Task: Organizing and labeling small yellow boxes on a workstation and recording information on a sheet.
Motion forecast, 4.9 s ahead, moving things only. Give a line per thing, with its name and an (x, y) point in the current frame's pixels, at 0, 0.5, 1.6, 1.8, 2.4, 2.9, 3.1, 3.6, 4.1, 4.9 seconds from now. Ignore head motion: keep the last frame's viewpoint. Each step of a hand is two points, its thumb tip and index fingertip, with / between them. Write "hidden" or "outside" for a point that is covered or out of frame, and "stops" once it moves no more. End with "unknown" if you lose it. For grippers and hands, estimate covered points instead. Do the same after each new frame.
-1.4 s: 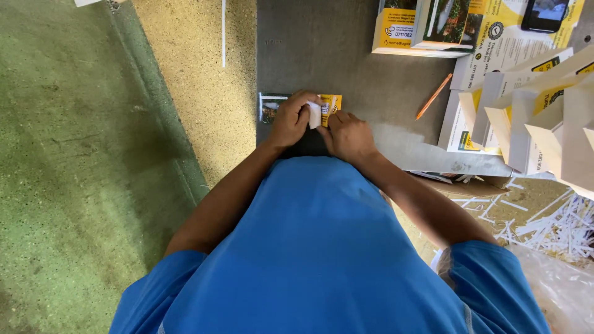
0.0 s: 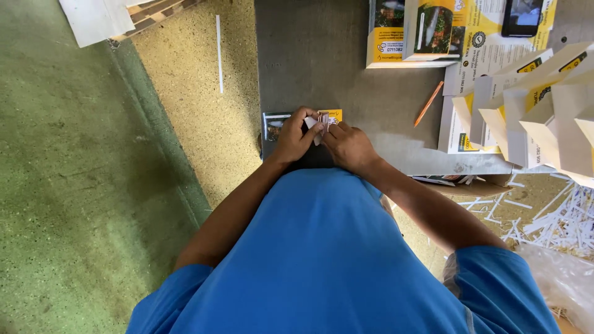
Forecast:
left hand: (322, 124)/(318, 118) (311, 120)/(319, 119) (313, 120)/(320, 114) (321, 125)/(317, 117) (310, 119)/(318, 110) (321, 125)/(316, 119) stops

